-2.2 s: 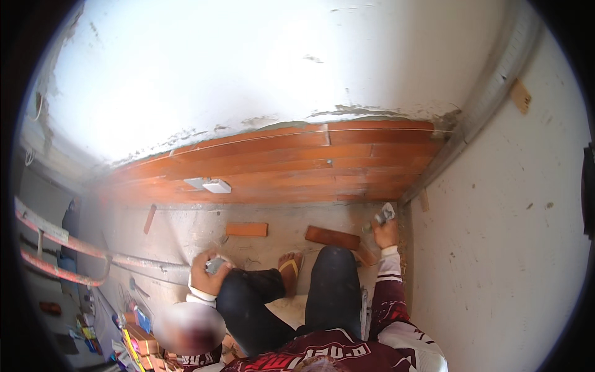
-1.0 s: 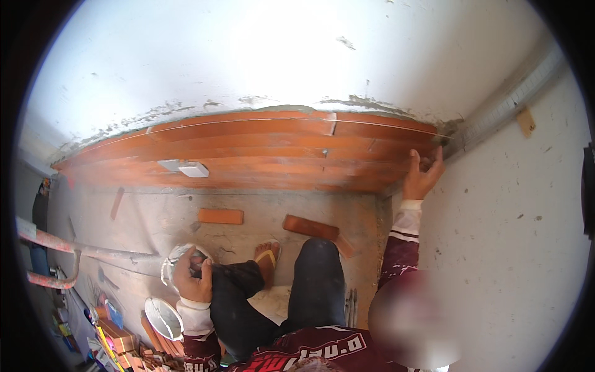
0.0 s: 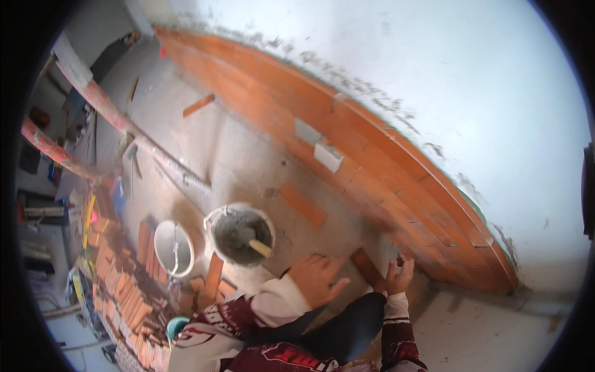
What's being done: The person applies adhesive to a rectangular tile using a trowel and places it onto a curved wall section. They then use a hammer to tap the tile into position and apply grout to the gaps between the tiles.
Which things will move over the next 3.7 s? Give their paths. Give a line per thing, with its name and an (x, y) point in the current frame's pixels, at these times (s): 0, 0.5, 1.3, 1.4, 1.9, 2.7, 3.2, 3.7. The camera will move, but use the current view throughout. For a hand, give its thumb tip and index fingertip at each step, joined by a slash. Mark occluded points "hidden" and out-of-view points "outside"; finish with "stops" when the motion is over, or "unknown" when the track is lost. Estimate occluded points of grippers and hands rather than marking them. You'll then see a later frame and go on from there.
white plastic bucket of light grey adhesive: (174, 248) (174, 248) (174, 248) (174, 248) (162, 258) (176, 268) (275, 294) (301, 287)
small putty knife trowel: (400, 261) (359, 318) (372, 300) (361, 314) (302, 309) (331, 327) (348, 335) (350, 321)
left hand: (343, 280)/(340, 262) (341, 299)/(336, 291) (196, 256)/(209, 265) (193, 255)/(207, 263) (169, 254)/(175, 253) (193, 274)/(197, 278) (253, 311)/(246, 300) (260, 306)/(259, 297)
right hand: (392, 264)/(399, 256) (352, 328)/(357, 332) (366, 305)/(370, 301) (366, 312)/(370, 307) (300, 291)/(315, 282) (328, 323)/(339, 311) (327, 341)/(335, 342) (339, 329)/(351, 331)

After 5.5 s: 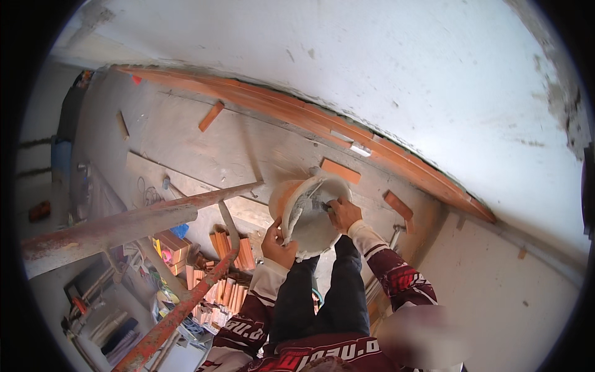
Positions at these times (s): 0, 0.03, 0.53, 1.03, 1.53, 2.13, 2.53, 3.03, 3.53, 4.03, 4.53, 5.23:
white plastic bucket of light grey adhesive: (309, 214) (307, 212) (308, 202) (288, 186) (261, 156) (309, 219) (314, 230) (291, 196) (282, 174) (290, 172) (280, 153) (287, 187)
small putty knife trowel: (324, 206) (323, 206) (311, 205) (302, 185) (279, 128) (251, 84) (253, 86) (284, 119) (305, 162) (299, 179) (294, 152) (250, 88)
left hand: (291, 240)/(285, 236) (290, 240)/(284, 236) (289, 235)/(282, 234) (275, 219)/(271, 221) (256, 192)/(253, 196) (296, 255)/(292, 259) (301, 268)/(296, 271) (279, 230)/(274, 233) (270, 202)/(261, 199) (270, 202)/(262, 199) (262, 183)/(258, 185) (275, 223)/(270, 223)
right hand: (331, 213)/(330, 205) (330, 214)/(329, 205) (323, 210)/(321, 200) (317, 190)/(315, 180) (284, 134)/(283, 122) (254, 87)/(259, 91) (259, 84)/(264, 95) (288, 119)/(290, 120) (312, 168)/(312, 162) (309, 184)/(304, 173) (312, 158)/(306, 146) (259, 96)/(263, 90)

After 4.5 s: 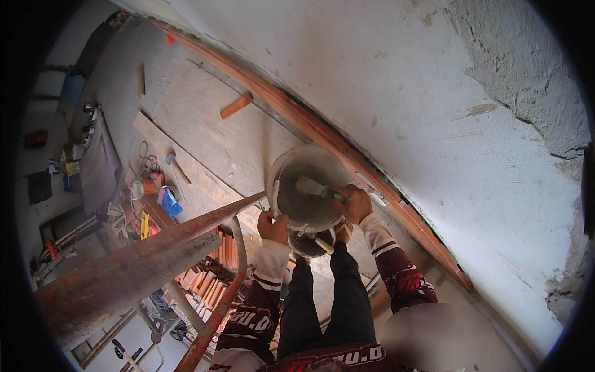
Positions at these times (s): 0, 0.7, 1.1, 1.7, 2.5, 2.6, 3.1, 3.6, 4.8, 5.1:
white plastic bucket of light grey adhesive: (309, 189) (305, 220) (316, 260) (307, 241) (309, 218) (313, 217) (312, 210) (301, 211) (318, 222) (318, 218)
small putty knife trowel: (322, 191) (298, 109) (294, 105) (320, 124) (327, 206) (329, 210) (312, 208) (329, 147) (369, 198) (340, 206)
left hand: (284, 214)/(278, 213) (285, 252)/(279, 250) (296, 285)/(289, 285) (287, 271)/(280, 269) (289, 244)/(282, 238) (290, 243)/(283, 237) (289, 236)/(282, 233) (282, 242)/(276, 240) (297, 246)/(288, 244) (299, 241)/(292, 236)
right hand: (338, 203)/(336, 188) (306, 122)/(309, 115) (301, 109)/(301, 118) (328, 128)/(322, 137) (334, 212)/(330, 206) (333, 216)/(328, 209) (328, 221)/(325, 207) (334, 160)/(338, 146) (369, 210)/(368, 204) (353, 218)/(351, 212)

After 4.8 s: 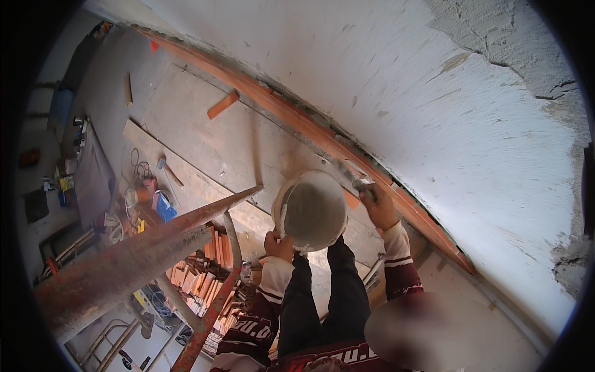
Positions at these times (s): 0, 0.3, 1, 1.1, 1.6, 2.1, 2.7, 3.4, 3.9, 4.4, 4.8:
white plastic bucket of light grey adhesive: (311, 211) (311, 207) (318, 212) (320, 209) (315, 200) (311, 231) (311, 229) (308, 240) (312, 230) (309, 229) (309, 226)
small putty knife trowel: (361, 183) (333, 194) (316, 217) (318, 214) (343, 167) (354, 151) (352, 154) (321, 135) (349, 157) (348, 154) (338, 206)
left hand: (291, 237)/(283, 236) (293, 232)/(286, 227) (295, 237)/(287, 234) (296, 235)/(288, 232) (293, 229)/(286, 227) (290, 256)/(283, 256) (291, 256)/(284, 255) (288, 265)/(281, 259) (291, 259)/(284, 257) (289, 259)/(283, 255) (290, 251)/(283, 251)
right hand: (361, 195)/(360, 189) (347, 205)/(344, 199) (327, 224)/(324, 213) (329, 221)/(327, 210) (349, 179)/(350, 166) (358, 156)/(357, 153) (355, 160)/(357, 158) (324, 148)/(329, 141) (349, 162)/(352, 154) (352, 162)/(351, 160) (348, 213)/(345, 204)

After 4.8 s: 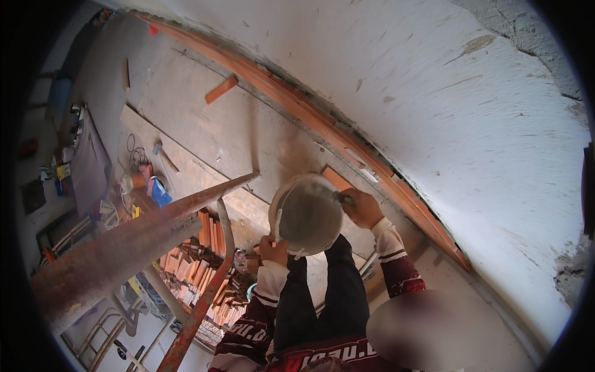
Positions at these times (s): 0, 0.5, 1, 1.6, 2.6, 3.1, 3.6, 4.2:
white plastic bucket of light grey adhesive: (306, 215) (309, 204) (310, 202) (299, 175) (308, 253) (296, 237) (300, 249) (300, 247)
small putty knife trowel: (337, 195) (324, 191) (307, 202) (331, 153) (280, 80) (284, 84) (274, 88) (293, 96)
left hand: (286, 241)/(279, 240) (284, 233)/(277, 231) (283, 228)/(277, 225) (280, 208)/(273, 207) (291, 282)/(287, 279) (283, 274)/(278, 272) (287, 281)/(282, 279) (286, 283)/(280, 282)
right hand: (347, 203)/(345, 193) (331, 196)/(325, 189) (323, 208)/(317, 197) (338, 164)/(337, 149) (286, 81)/(289, 88) (289, 86)/(292, 90) (274, 94)/(281, 85) (288, 103)/(295, 95)

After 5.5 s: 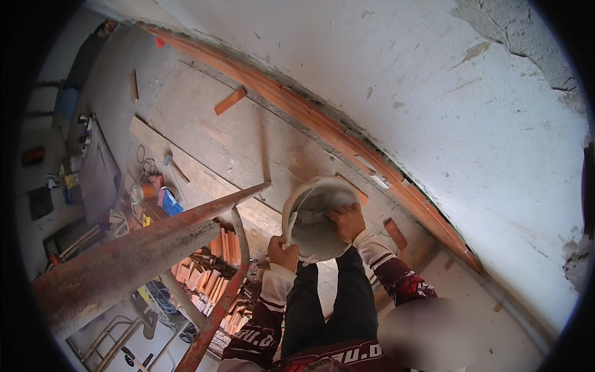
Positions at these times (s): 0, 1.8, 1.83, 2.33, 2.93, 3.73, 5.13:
white plastic bucket of light grey adhesive: (320, 219) (317, 210) (316, 210) (314, 212) (305, 216) (315, 256) (311, 225)
small putty knife trowel: (315, 217) (329, 192) (328, 193) (307, 213) (325, 138) (319, 118) (324, 214)
left hand: (295, 245)/(288, 242) (293, 240)/(287, 237) (294, 240)/(287, 236) (290, 241)/(284, 239) (287, 254)/(280, 251) (294, 287)/(288, 286) (291, 258)/(284, 256)
right hand: (334, 221)/(327, 213) (335, 197)/(330, 194) (334, 196)/(329, 193) (325, 218)/(318, 208) (330, 147)/(331, 134) (321, 124)/(322, 118) (342, 221)/(339, 214)

